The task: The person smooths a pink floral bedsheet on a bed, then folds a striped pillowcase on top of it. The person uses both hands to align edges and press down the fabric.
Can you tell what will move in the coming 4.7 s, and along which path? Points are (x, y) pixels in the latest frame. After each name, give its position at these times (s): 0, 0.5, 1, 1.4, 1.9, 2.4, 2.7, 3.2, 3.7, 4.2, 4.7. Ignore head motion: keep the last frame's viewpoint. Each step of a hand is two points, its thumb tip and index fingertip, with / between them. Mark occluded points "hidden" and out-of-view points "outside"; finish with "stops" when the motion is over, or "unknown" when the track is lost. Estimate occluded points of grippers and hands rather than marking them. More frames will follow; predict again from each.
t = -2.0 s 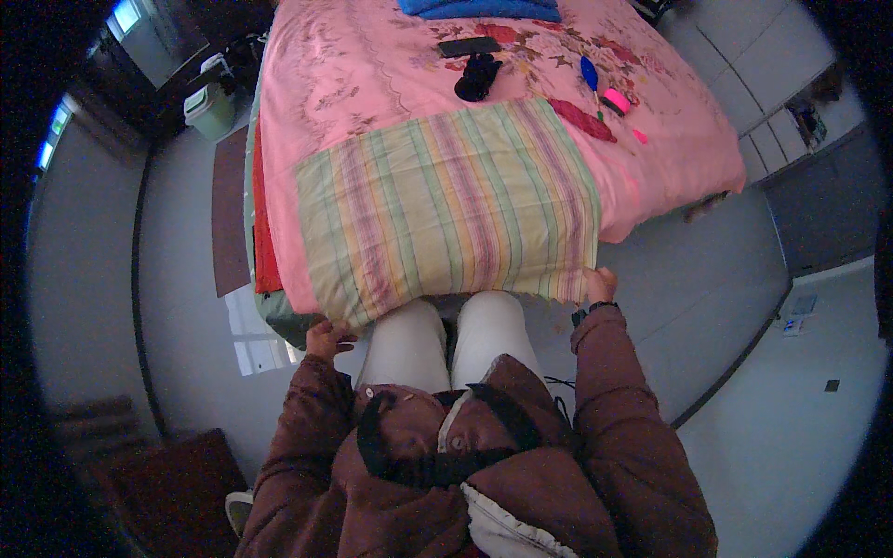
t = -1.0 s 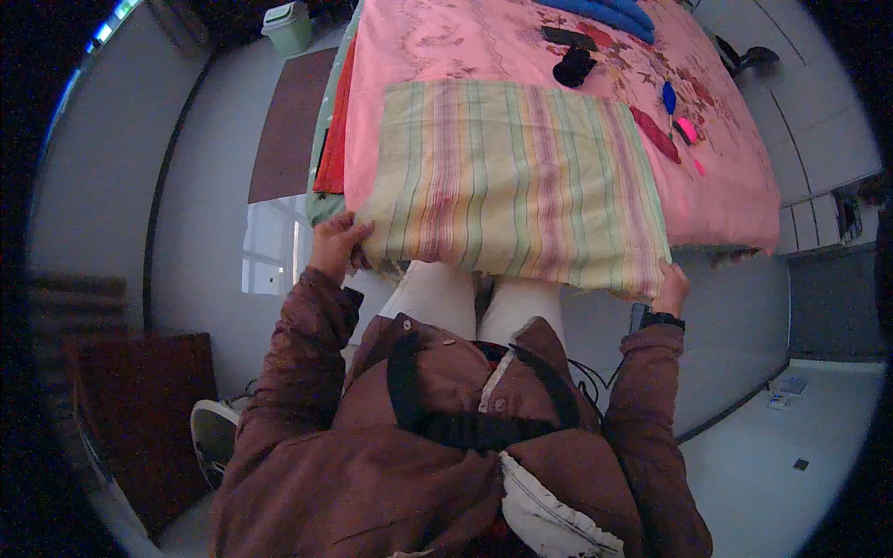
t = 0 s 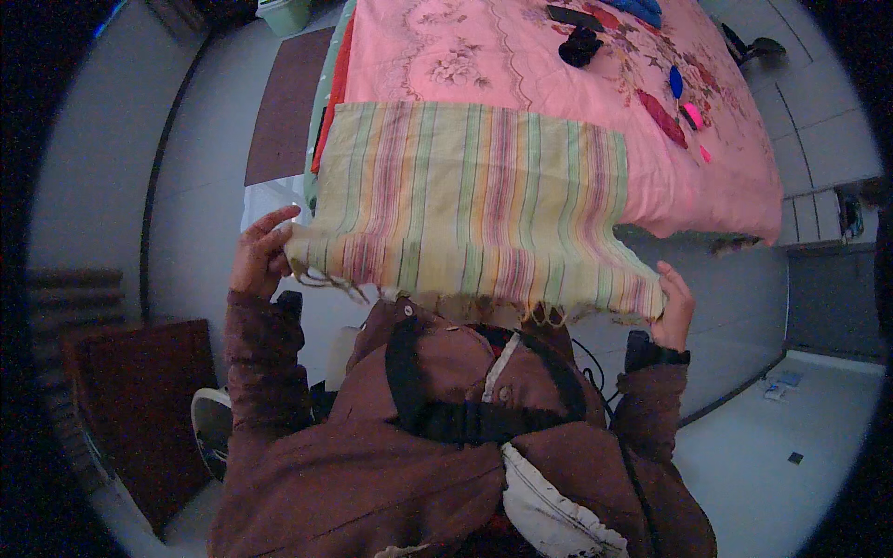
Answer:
green striped pillowcase: (472, 209) (480, 171) (474, 172) (474, 168) (474, 168) (479, 168) (476, 172) (486, 175) (504, 90) (481, 142) (477, 147)
left hand: (288, 227)/(295, 209) (315, 133)/(308, 123) (340, 153)/(335, 158) (331, 138)/(333, 142) (350, 128)/(343, 116) (456, 175)/(448, 130) (400, 122)/(391, 123) (395, 119)/(388, 111) (351, 29)/(349, 19) (363, 187)/(365, 174) (433, 151)/(429, 129)
right hand: (665, 276)/(660, 263) (634, 173)/(639, 166) (611, 164)/(608, 177) (620, 155)/(620, 160) (595, 149)/(594, 136) (511, 173)/(505, 155) (584, 122)/(581, 117) (608, 141)/(605, 126) (689, 88)/(681, 74) (623, 199)/(621, 189) (565, 176)/(570, 156)

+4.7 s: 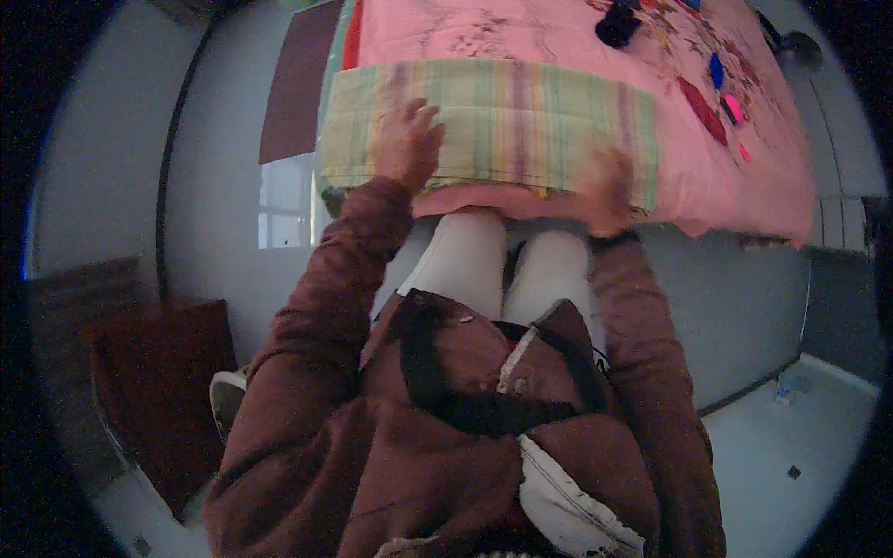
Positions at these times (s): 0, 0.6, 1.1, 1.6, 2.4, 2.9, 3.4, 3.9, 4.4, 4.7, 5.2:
left hand: (438, 132)/(435, 110) (391, 147)/(371, 121) (339, 136)/(315, 135) (406, 95)/(389, 79) (417, 98)/(396, 79) (499, 120)/(480, 85) (343, 135)/(319, 117) (427, 149)/(416, 118) (352, 169)/(339, 138) (323, 164)/(301, 148) (416, 168)/(408, 132)
right hand: (577, 164)/(583, 143) (592, 167)/(610, 142) (635, 171)/(653, 160) (436, 126)/(427, 102) (640, 143)/(650, 129) (569, 158)/(577, 131) (591, 171)/(607, 141) (461, 167)/(469, 125) (598, 178)/(616, 155) (627, 177)/(644, 166) (519, 173)/(526, 137)

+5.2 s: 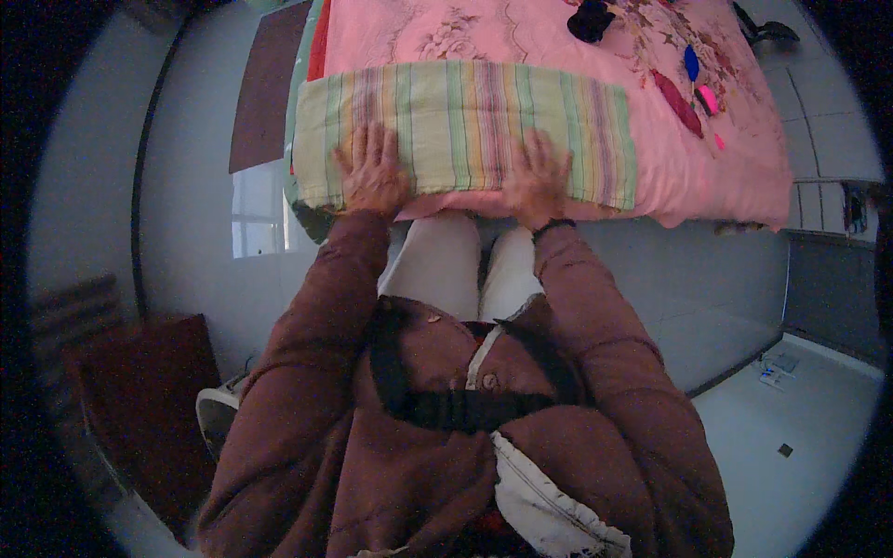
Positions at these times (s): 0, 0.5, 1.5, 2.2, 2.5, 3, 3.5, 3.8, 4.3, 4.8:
left hand: (399, 172)/(389, 134) (349, 157)/(326, 128) (354, 145)/(336, 114) (446, 147)/(437, 111) (390, 152)/(374, 121) (325, 163)/(310, 137) (464, 160)/(456, 125) (411, 166)/(390, 135) (308, 165)/(283, 155) (456, 163)/(439, 125)
right hand: (507, 174)/(515, 137) (593, 137)/(616, 130) (617, 162)/(633, 140) (489, 144)/(501, 118) (558, 171)/(568, 138) (616, 183)/(621, 174) (483, 172)/(493, 132) (539, 173)/(556, 140) (627, 200)/(647, 195) (486, 162)/(503, 126)

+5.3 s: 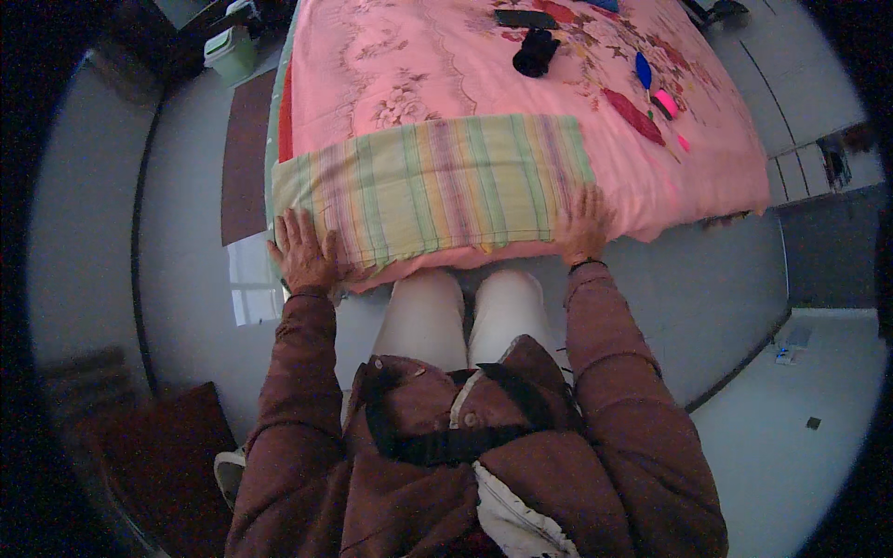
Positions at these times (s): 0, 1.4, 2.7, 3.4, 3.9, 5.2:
left hand: (329, 233)/(302, 209) (307, 205)/(272, 196) (280, 248)/(263, 231) (387, 229)/(366, 195) (287, 247)/(263, 228) (360, 173)/(339, 154)
right hand: (562, 213)/(580, 188) (589, 189)/(602, 169) (607, 209)/(621, 191) (500, 216)/(511, 183) (595, 213)/(613, 197) (555, 182)/(565, 162)

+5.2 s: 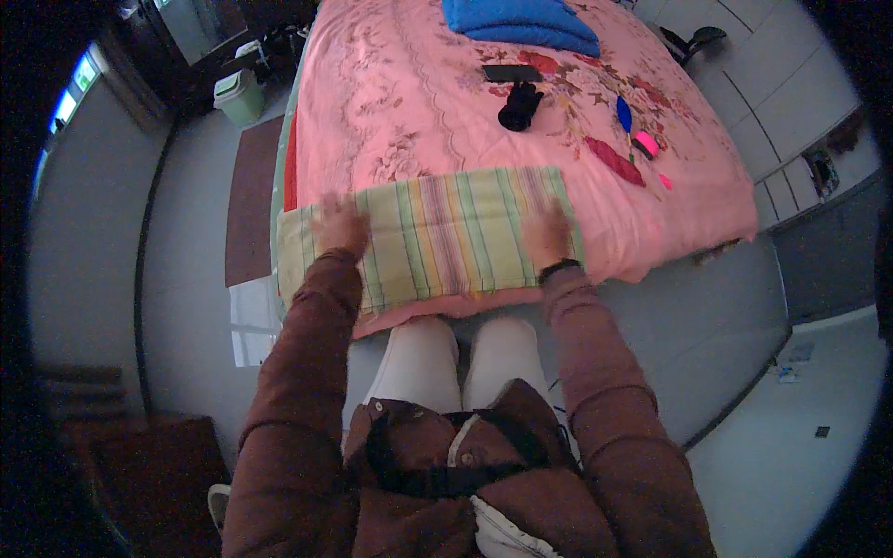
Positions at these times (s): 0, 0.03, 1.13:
left hand: (359, 220)/(341, 201) (379, 217)/(362, 195) (417, 228)/(397, 193)
right hand: (539, 229)/(549, 210) (511, 230)/(517, 205) (507, 222)/(507, 194)

